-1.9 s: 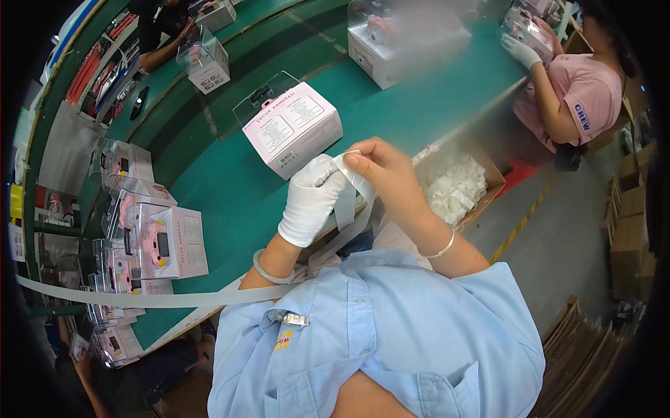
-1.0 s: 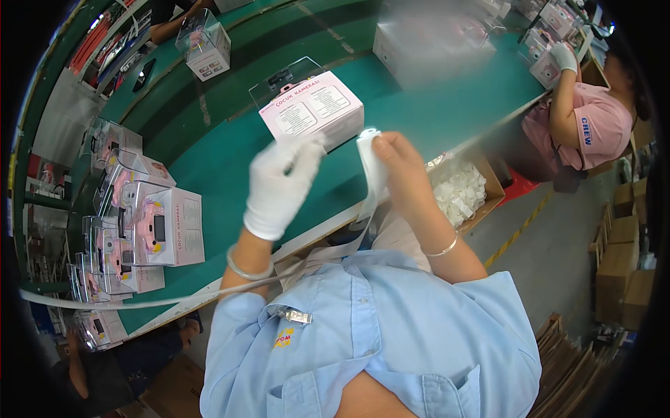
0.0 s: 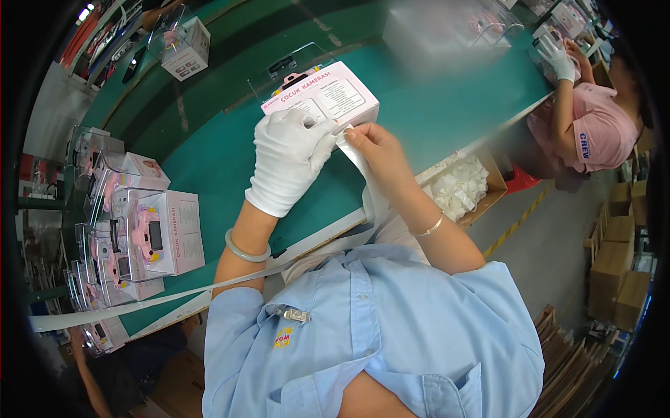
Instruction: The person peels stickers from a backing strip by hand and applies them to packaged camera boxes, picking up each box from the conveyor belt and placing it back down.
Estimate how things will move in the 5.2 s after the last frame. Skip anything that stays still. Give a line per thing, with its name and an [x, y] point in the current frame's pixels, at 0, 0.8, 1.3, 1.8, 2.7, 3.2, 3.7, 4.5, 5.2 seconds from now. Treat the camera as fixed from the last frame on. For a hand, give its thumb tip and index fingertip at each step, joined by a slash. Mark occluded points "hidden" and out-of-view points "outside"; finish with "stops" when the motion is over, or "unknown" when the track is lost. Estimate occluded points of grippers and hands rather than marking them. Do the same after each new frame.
white sticker backing strip: [359, 162] [385, 149] [388, 126] [399, 152] [423, 142] [451, 159] [394, 184] [388, 191] [385, 197]
pink camera box with clear lid: [316, 96] [316, 96] [296, 44] [202, 43] [161, 72] stops
pink camera box with clear lid: [421, 37] [421, 37] [421, 37] [421, 37] [424, 32] [349, 83] [335, 118] stops
left hand: [329, 139]/[330, 126] [215, 83]/[211, 82] [268, 15]/[232, 4] outside [419, 70]/[361, 22] [311, 59]/[301, 50] [363, 179]/[368, 137] [370, 164]/[375, 153] [374, 181]/[373, 180]
right hand: [349, 131]/[348, 140] [391, 115]/[383, 119] [397, 92]/[389, 95] [408, 126]/[400, 129] [410, 103]/[407, 103] [467, 145]/[453, 143] [399, 157]/[386, 142] [391, 178]/[381, 169] [385, 170]/[384, 166]

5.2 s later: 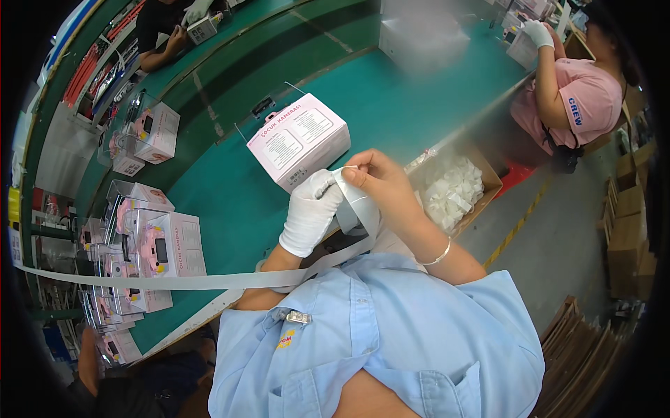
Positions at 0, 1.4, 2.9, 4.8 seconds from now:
white sticker backing strip: [356, 196] [345, 192] stops
left hand: [344, 184]/[344, 184] [337, 183]/[338, 173] [323, 171]/[323, 160] [337, 194]/[340, 183]
right hand: [347, 171]/[347, 168] [340, 173]/[338, 165] [343, 177]/[327, 171] [333, 164]/[339, 172]

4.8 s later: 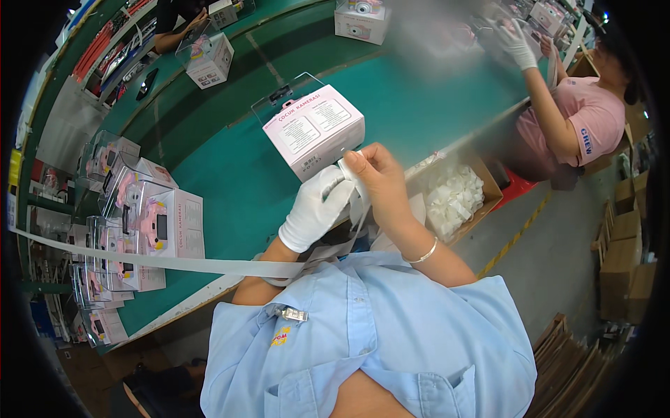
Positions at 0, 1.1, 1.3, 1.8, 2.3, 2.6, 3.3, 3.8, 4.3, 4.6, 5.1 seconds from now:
white sticker backing strip: [356, 188] [347, 167] [343, 168] [344, 175] [380, 177] [374, 158] [362, 165] [361, 162] [396, 134] [384, 138] [339, 169]
pink camera box with clear lid: [311, 126] [311, 126] [311, 126] [311, 126] [316, 128] [329, 133] [211, 76] [186, 97] stops
pink camera box with clear lid: [361, 21] [361, 21] [361, 21] [361, 21] [361, 21] [361, 21] [361, 21] [361, 21] [351, 50] [352, 56] [310, 90]
left hand: [350, 185]/[353, 175] [305, 158]/[311, 148] [307, 154]/[311, 141] [327, 149]/[322, 146] [302, 115]/[285, 101] [286, 106]/[270, 100] [203, 60]/[180, 55] [263, 3]/outside [305, 22]/[320, 19] [292, 39]/[286, 39] [276, 88]/[256, 91]
right hand: [350, 154]/[354, 163] [344, 148]/[343, 153] [338, 150]/[337, 157] [338, 159]/[342, 168] [374, 156]/[375, 163] [378, 132]/[375, 135] [365, 145]/[360, 147] [362, 146]/[357, 149] [402, 109]/[397, 110] [374, 114]/[374, 113] [324, 150]/[326, 149]

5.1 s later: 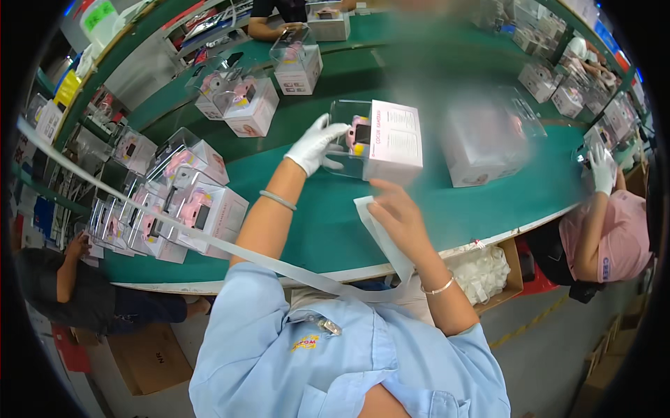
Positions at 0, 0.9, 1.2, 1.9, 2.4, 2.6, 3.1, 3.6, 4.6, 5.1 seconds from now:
white sticker backing strip: [379, 230] [417, 256] [406, 262] [404, 256] [405, 253] [404, 255] [402, 257] [410, 236] [394, 226] [379, 263]
pink camera box with clear lid: [379, 141] [381, 173] stops
left hand: [348, 127]/[329, 118] [378, 206]/[391, 198] [393, 248]/[408, 224] [394, 231]/[398, 225] [400, 241]/[401, 233] [402, 247]/[402, 239] [400, 242]/[402, 238] [369, 200]/[374, 187] [380, 204]/[384, 197] [392, 199]/[390, 184]
right hand: [372, 208]/[374, 207] [429, 244]/[421, 238] [412, 247]/[410, 235] [414, 252]/[403, 244] [410, 240]/[408, 231] [413, 235]/[409, 235] [409, 227]/[406, 233] [419, 217]/[414, 221] [393, 207]/[393, 217] [370, 248]/[378, 257]

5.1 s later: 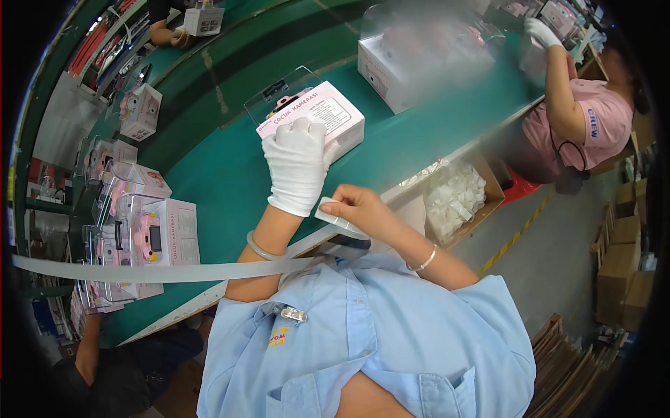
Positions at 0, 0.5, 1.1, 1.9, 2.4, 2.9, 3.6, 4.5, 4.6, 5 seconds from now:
white sticker backing strip: [340, 219] [383, 146] [379, 138] [372, 160] [354, 175] [352, 184] [394, 166] [403, 137] [420, 144] [417, 168]
pink camera box with clear lid: [309, 118] [325, 124] [211, 64] [154, 122] stops
pink camera box with clear lid: [398, 61] [398, 61] [398, 61] [398, 61] [398, 61] [398, 61] [398, 61] [375, 61] [378, 62] [326, 131]
left hand: [328, 147]/[319, 132] [279, 94]/[272, 94] [198, 61]/[179, 58] [352, 149]/[359, 131] [347, 162]/[348, 152] [343, 178]/[349, 173] [378, 150]/[380, 153] [386, 82]/[337, 54] [377, 71]/[322, 51] [284, 123]/[268, 103]
right hand: [324, 207]/[337, 213] [392, 111]/[386, 118] [384, 118]/[378, 126] [388, 135]/[376, 136] [355, 160]/[351, 154] [345, 159]/[345, 161] [395, 144]/[389, 145] [403, 111]/[400, 105] [422, 116]/[417, 111] [419, 149]/[411, 144]

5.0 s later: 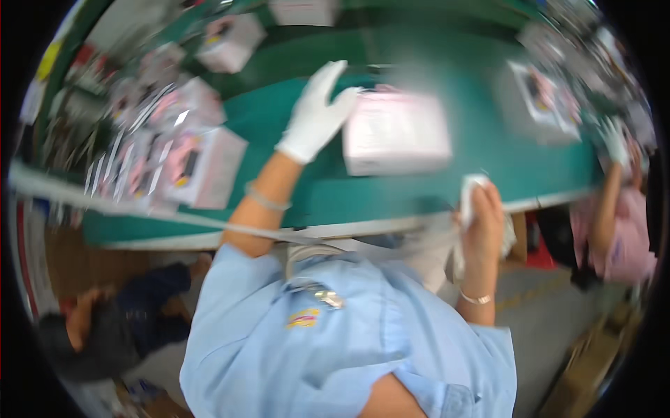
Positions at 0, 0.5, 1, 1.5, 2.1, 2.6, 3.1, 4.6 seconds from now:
white sticker backing strip: [468, 207] [415, 195] [403, 196] [406, 190] [408, 191] [478, 185] [457, 159] [243, 187]
pink camera box with clear lid: [396, 125] [401, 120] [401, 120] [401, 120] [401, 120] [411, 121] [416, 92] [180, 108]
pink camera box with clear lid: [201, 165] [201, 165] [201, 165] [201, 165] [201, 165] [201, 165] [201, 165] [158, 180]
pink camera box with clear lid: [147, 172] [147, 172] [147, 172] [147, 172] [147, 172] [147, 172] [147, 172] [154, 186]
left hand: [359, 99]/[350, 71] [367, 161]/[387, 151] [377, 171]/[396, 154] [382, 162]/[400, 139] [404, 157]/[400, 149] [385, 99]/[360, 71] [393, 40]/[362, 10] [170, 202]/[133, 208]
right hand: [479, 189]/[473, 180] [422, 174]/[416, 176] [410, 171]/[405, 175] [413, 170]/[406, 175] [405, 170]/[405, 180] [497, 156]/[489, 155] [481, 130]/[474, 127] [220, 154]/[223, 157]

